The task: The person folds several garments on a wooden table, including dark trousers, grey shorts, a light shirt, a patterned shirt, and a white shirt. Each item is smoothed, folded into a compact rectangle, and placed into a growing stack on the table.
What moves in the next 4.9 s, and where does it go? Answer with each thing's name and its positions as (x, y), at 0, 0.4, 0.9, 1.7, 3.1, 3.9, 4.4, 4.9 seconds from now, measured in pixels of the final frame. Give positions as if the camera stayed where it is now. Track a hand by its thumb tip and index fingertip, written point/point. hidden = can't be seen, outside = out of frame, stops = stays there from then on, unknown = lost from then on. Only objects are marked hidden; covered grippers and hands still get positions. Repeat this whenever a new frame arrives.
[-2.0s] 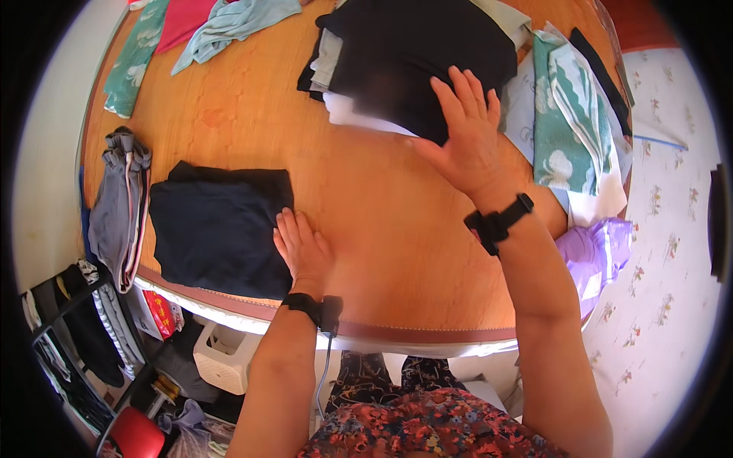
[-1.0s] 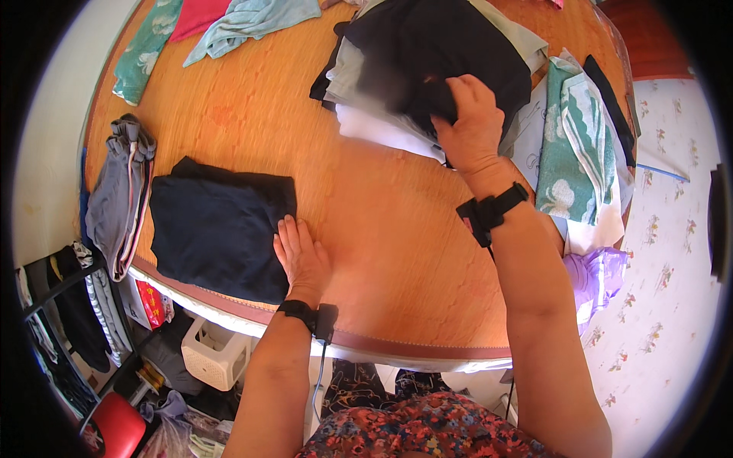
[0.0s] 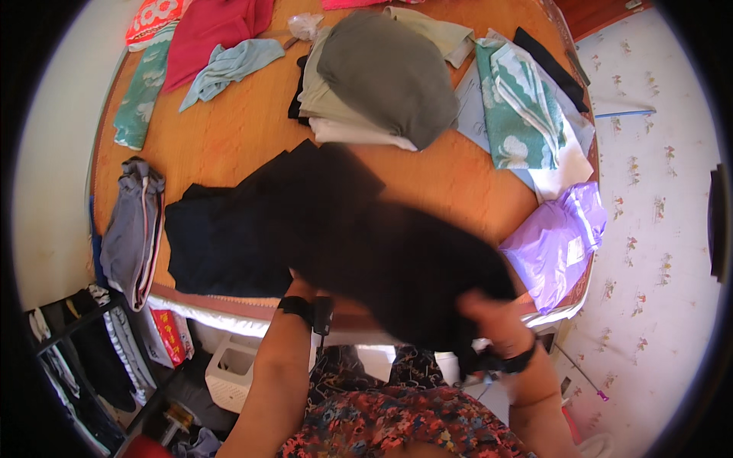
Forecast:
dark navy trousers: (372, 246) (463, 223) (462, 252) (440, 271) (447, 254) (444, 270) (437, 276) (415, 276)
left hand: (320, 242)/(303, 221) (307, 224)/(296, 213) (296, 189)/(326, 184) (277, 242)/(279, 238) (237, 197)/(240, 173) (223, 207)/(224, 186) (197, 229)/(198, 216) (177, 339)/(177, 332)
right hand: (457, 313)/(443, 272) (555, 305)/(557, 291) (584, 319)/(582, 315) (597, 320)/(603, 321) (558, 246)/(559, 229) (506, 380)/(508, 372) (495, 379)/(499, 371) (498, 378)/(502, 368)

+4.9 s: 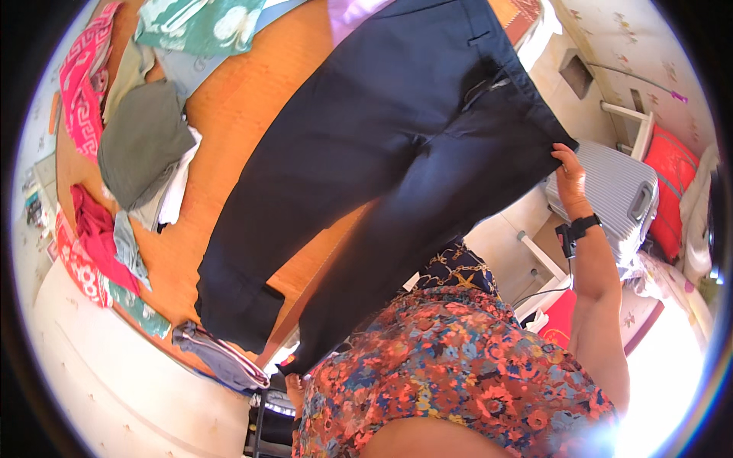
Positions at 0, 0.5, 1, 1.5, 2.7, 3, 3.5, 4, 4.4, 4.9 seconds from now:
dark navy trousers: (372, 160) (324, 174) (263, 222) (249, 221) (296, 183) (273, 200) (266, 221) (235, 248) (252, 222) (280, 196)
left hand: (303, 379)/(298, 375) (287, 374)/(284, 370) (202, 297)/(199, 293) (199, 296)/(195, 293) (231, 310)/(237, 302) (227, 303)/(228, 298) (226, 305)/(228, 299) (203, 322)/(196, 320) (311, 263)/(293, 241) (289, 228)/(265, 210)
right hand: (562, 167)/(554, 154) (587, 133)/(582, 121) (539, 9)/outside outside (522, 55)/(508, 54) (524, 56)/(522, 48) (340, 219)/(324, 213) (325, 242)/(314, 241) (390, 129)/(357, 142) (400, 147)/(394, 132)

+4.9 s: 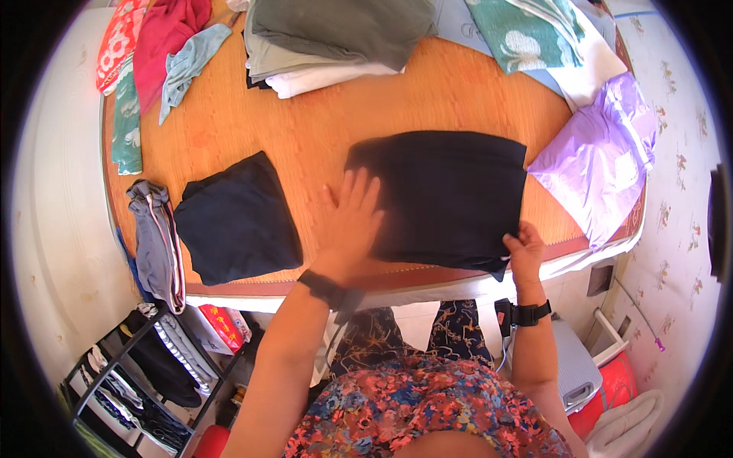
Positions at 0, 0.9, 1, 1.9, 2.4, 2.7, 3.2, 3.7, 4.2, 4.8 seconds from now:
dark navy trousers: (441, 197) (350, 189) stops
olive-grey shorts: (341, 29) (341, 29) (298, 2) outside (450, 182) (444, 178) (445, 180) (448, 177) (587, 86) (435, 208)
left hand: (375, 214)/(377, 182) (310, 184)/(290, 166) (311, 186)/(291, 166) (309, 181)/(287, 162) (299, 177)/(281, 159) (305, 185)/(300, 168) (384, 151)/(371, 148) (388, 148)/(383, 145) (334, 180)/(364, 181) (344, 217)/(333, 195)
right hand: (504, 238)/(508, 224) (350, 45)/(350, 2) (357, 41)/(350, 0) (602, 52)/(575, 35) (506, 233)/(511, 221) (493, 236)/(502, 219) (486, 225)/(506, 213) (493, 214)/(490, 190) (562, 223)/(569, 165) (522, 225)/(526, 203)

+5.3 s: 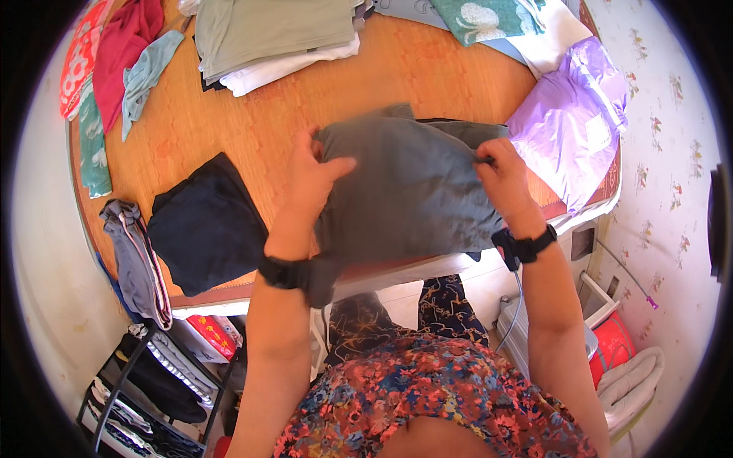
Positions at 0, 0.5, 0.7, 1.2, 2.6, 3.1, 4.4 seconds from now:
olive-grey shorts: (407, 189) (416, 242) (414, 245) (412, 247) (398, 189) (490, 161) (490, 161)
light beige shirt: (277, 29) (277, 29) (277, 29) (277, 29) (277, 29) (277, 29) (288, 15)
left hand: (349, 163)/(327, 132) (350, 359)/(350, 343) (347, 359)/(358, 333) (350, 357)/(359, 334) (319, 205)/(299, 184) (255, 190)/(231, 175) unknown
right hand: (483, 168)/(483, 156) (491, 353)/(487, 333) (492, 353)/(488, 336) (498, 350)/(491, 332) (508, 205)/(521, 181) (409, 203)/(404, 168) outside

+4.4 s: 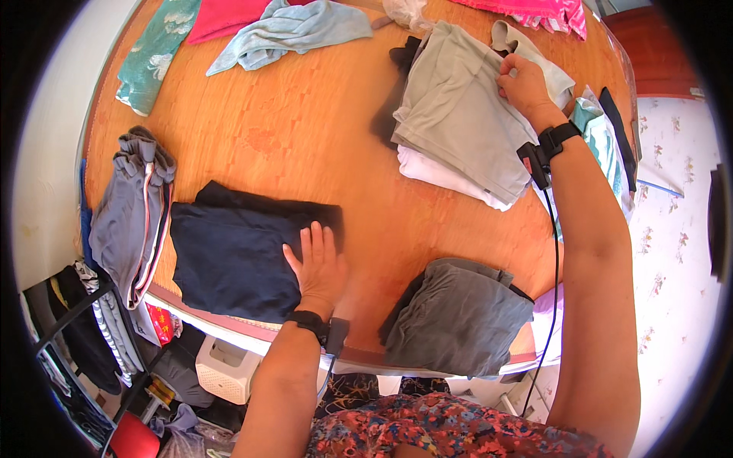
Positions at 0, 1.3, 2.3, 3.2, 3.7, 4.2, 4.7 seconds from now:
light beige shirt: (464, 109) (460, 316) (468, 341) (458, 334) (493, 339) (463, 320) (466, 319)
right hand: (499, 80)/(497, 63) (469, 374)/(470, 363) (512, 361)/(496, 344) (455, 405)/(454, 387) (503, 402)/(512, 384) (506, 358)/(506, 351) (487, 337)/(507, 325)

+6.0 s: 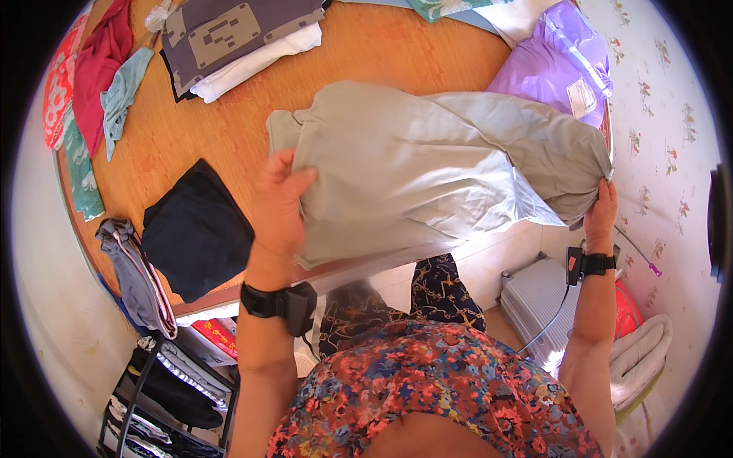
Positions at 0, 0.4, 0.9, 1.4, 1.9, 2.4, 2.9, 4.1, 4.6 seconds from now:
light beige shirt: (429, 169) (438, 168) (433, 165) (432, 160) (432, 170) (434, 172) (391, 169) (368, 180) (374, 181)
left hand: (312, 169)/(310, 145) (308, 131)/(310, 110) (301, 132)/(291, 117) (321, 116)/(315, 85) (295, 180)/(270, 151) (359, 207)/(366, 181) (414, 224)/(414, 197) (291, 213)/(266, 184) (344, 192)/(345, 154)
right hand: (601, 180)/(598, 170) (596, 181)/(593, 173) (591, 180)/(588, 162) (601, 178)/(595, 163) (609, 172)/(599, 155) (600, 165)/(599, 147) (460, 234)/(449, 213) (473, 175)/(471, 169) (454, 182)/(454, 172)

